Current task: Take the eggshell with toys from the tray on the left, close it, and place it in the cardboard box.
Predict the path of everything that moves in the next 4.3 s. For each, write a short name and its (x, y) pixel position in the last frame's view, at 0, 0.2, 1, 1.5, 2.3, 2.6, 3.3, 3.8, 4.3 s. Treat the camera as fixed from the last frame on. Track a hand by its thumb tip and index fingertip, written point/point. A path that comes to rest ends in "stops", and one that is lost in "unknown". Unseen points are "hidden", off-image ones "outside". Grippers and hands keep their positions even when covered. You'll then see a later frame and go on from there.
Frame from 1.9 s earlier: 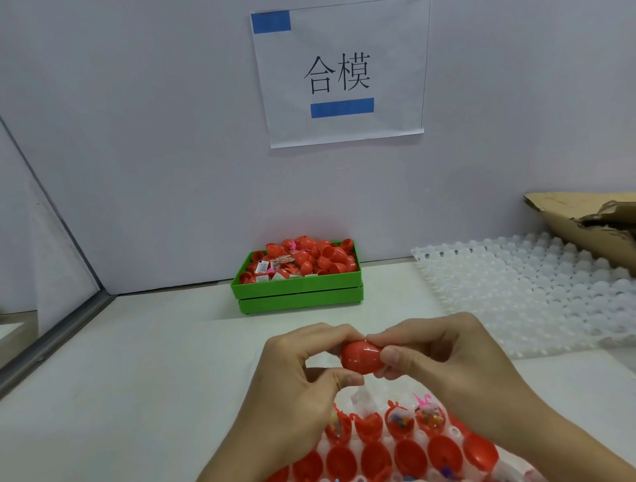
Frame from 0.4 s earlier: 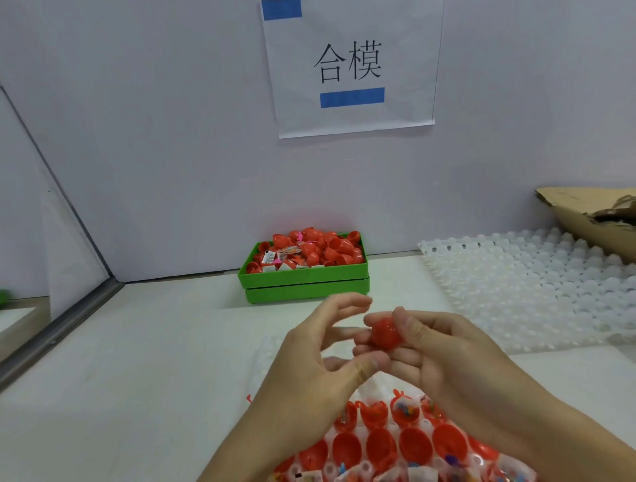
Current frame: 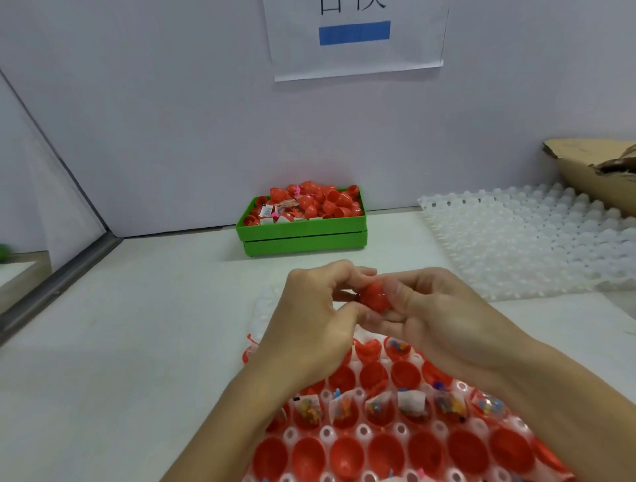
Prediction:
red plastic toy egg: (375, 295) (375, 287) (371, 283) (363, 285) (363, 276) (366, 282) (367, 279) (373, 276) (399, 245)
left hand: (359, 311)/(379, 292) (364, 303)/(378, 285) (375, 303)/(372, 276) (380, 294)/(361, 280) (370, 288)/(366, 256) (365, 292)/(367, 263) (364, 253)/(370, 266) (328, 234)/(361, 295) (316, 263)/(322, 276)
right hand: (379, 280)/(346, 295) (376, 269)/(345, 286) (381, 281)/(378, 268) (371, 277)/(361, 266) (382, 266)/(355, 282) (379, 279)/(370, 278) (387, 257)/(365, 294) (386, 274)/(360, 263) (412, 245)/(390, 244)

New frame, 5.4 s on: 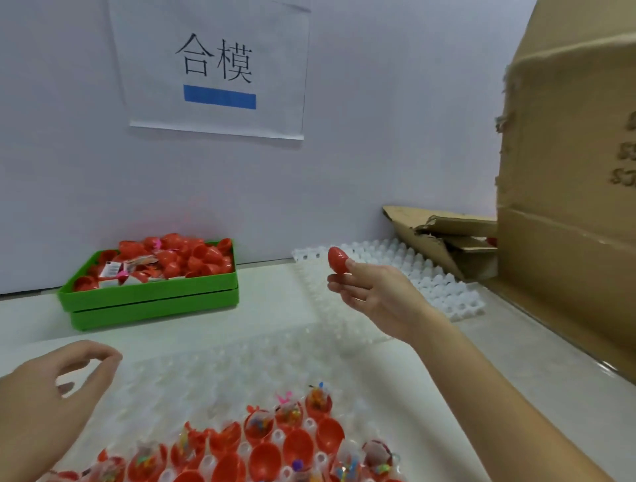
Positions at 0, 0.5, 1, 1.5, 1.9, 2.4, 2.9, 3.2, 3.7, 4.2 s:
red plastic toy egg: (339, 260) (495, 219) (495, 219) hidden hidden hidden hidden hidden hidden hidden
red plastic toy egg: (324, 418) (324, 418) (324, 418) (324, 418) (324, 418) (326, 412) (266, 410) (251, 404) stops

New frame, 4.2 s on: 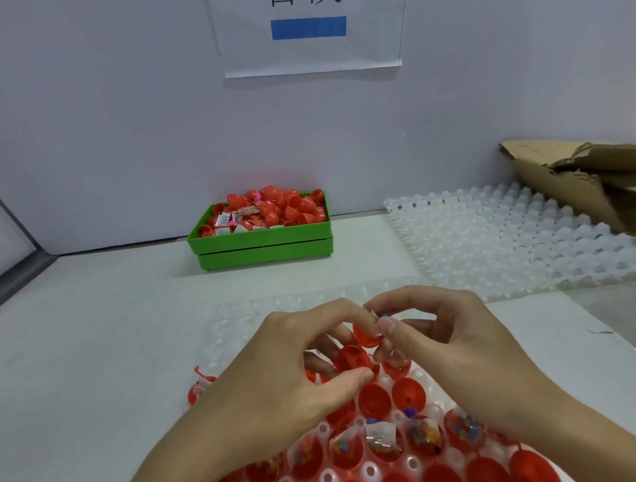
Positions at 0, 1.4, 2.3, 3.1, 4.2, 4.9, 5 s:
red plastic toy egg: (360, 347) (358, 324) (360, 319) (357, 323) (345, 320) (348, 315) (348, 316)
left hand: (370, 371)/(381, 335) (360, 352)/(358, 281) (358, 342)/(358, 286) (353, 349)/(359, 311) (358, 331)/(350, 317) (365, 340)/(348, 299) (366, 342)/(348, 302)
right hand: (377, 319)/(363, 313) (373, 330)/(367, 304) (377, 327)/(384, 316) (373, 338)/(364, 304) (352, 338)/(340, 304) (346, 334)/(345, 298) (349, 334)/(345, 300)

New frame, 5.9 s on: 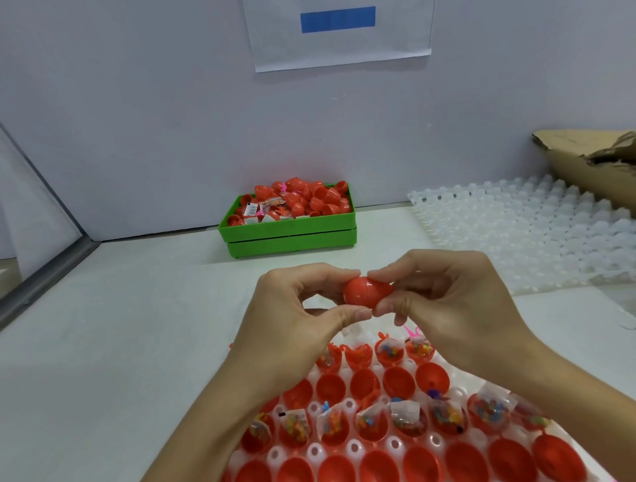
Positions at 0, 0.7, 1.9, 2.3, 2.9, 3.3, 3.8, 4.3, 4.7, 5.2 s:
red plastic toy egg: (367, 292) (357, 299) (348, 284) (343, 303) (334, 302) (337, 290) (346, 272) (348, 280) (354, 277) (349, 286)
left hand: (369, 315)/(365, 278) (342, 308)/(355, 283) (368, 311)/(363, 246) (376, 326)/(367, 287) (370, 307)/(347, 309) (380, 322)/(358, 271) (357, 287)/(354, 247) (352, 290)/(359, 251) (351, 296)/(363, 247) (348, 281)/(363, 275)
right hand: (379, 304)/(370, 284) (377, 304)/(357, 293) (360, 280)/(345, 250) (351, 290)/(341, 259) (351, 293)/(335, 264) (341, 293)/(327, 273) (358, 268)/(328, 263) (358, 273)/(325, 279) (345, 288)/(330, 277) (340, 318)/(328, 258)

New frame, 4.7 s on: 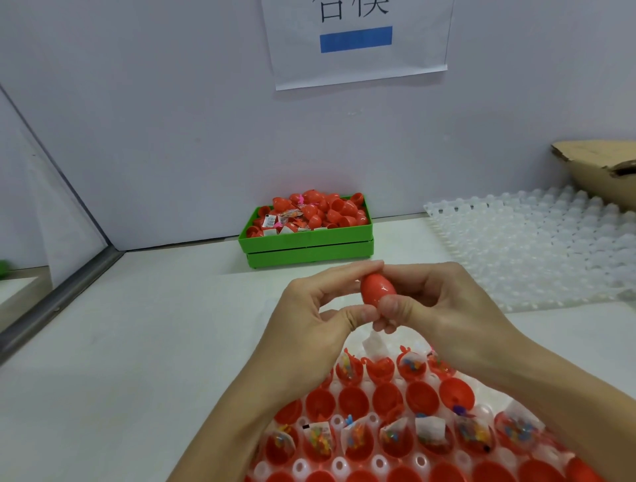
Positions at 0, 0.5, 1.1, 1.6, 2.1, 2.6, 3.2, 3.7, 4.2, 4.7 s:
red plastic toy egg: (378, 291) (372, 299) (375, 290) (374, 291) (375, 300) (372, 306) (370, 282) (373, 277) (371, 293) (369, 282)
left hand: (374, 310)/(385, 261) (372, 295)/(385, 288) (380, 303)/(367, 274) (379, 302)/(372, 279) (381, 318)/(375, 290) (368, 320)/(370, 304) (365, 278)/(373, 267) (378, 293)/(376, 260) (364, 305)/(375, 284) (363, 286)/(373, 271)
right hand: (369, 302)/(354, 291) (363, 332)/(351, 272) (386, 289)/(371, 276) (386, 292)/(371, 274) (379, 307)/(376, 287) (373, 308)/(372, 297) (376, 290)/(369, 270) (383, 284)/(372, 253) (375, 300)/(369, 277) (381, 288)/(369, 257)

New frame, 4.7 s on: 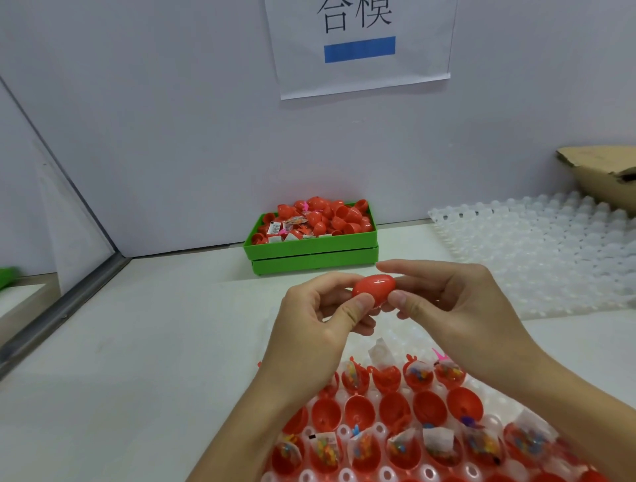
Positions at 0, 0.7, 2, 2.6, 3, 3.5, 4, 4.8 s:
red plastic toy egg: (375, 290) (377, 299) (384, 316) (374, 305) (378, 304) (378, 301) (375, 295) (394, 282)
left hand: (368, 294)/(379, 279) (364, 303)/(373, 300) (414, 342)/(410, 276) (402, 319)/(405, 280) (415, 324)/(397, 286) (378, 314)/(393, 277) (391, 311)/(388, 275) (384, 300)/(389, 268)
right hand: (386, 296)/(374, 266) (383, 303)/(375, 277) (384, 300)/(379, 239) (382, 303)/(358, 294) (376, 289)/(353, 302) (384, 278)/(354, 316) (378, 284)/(345, 297) (405, 253)/(352, 282)

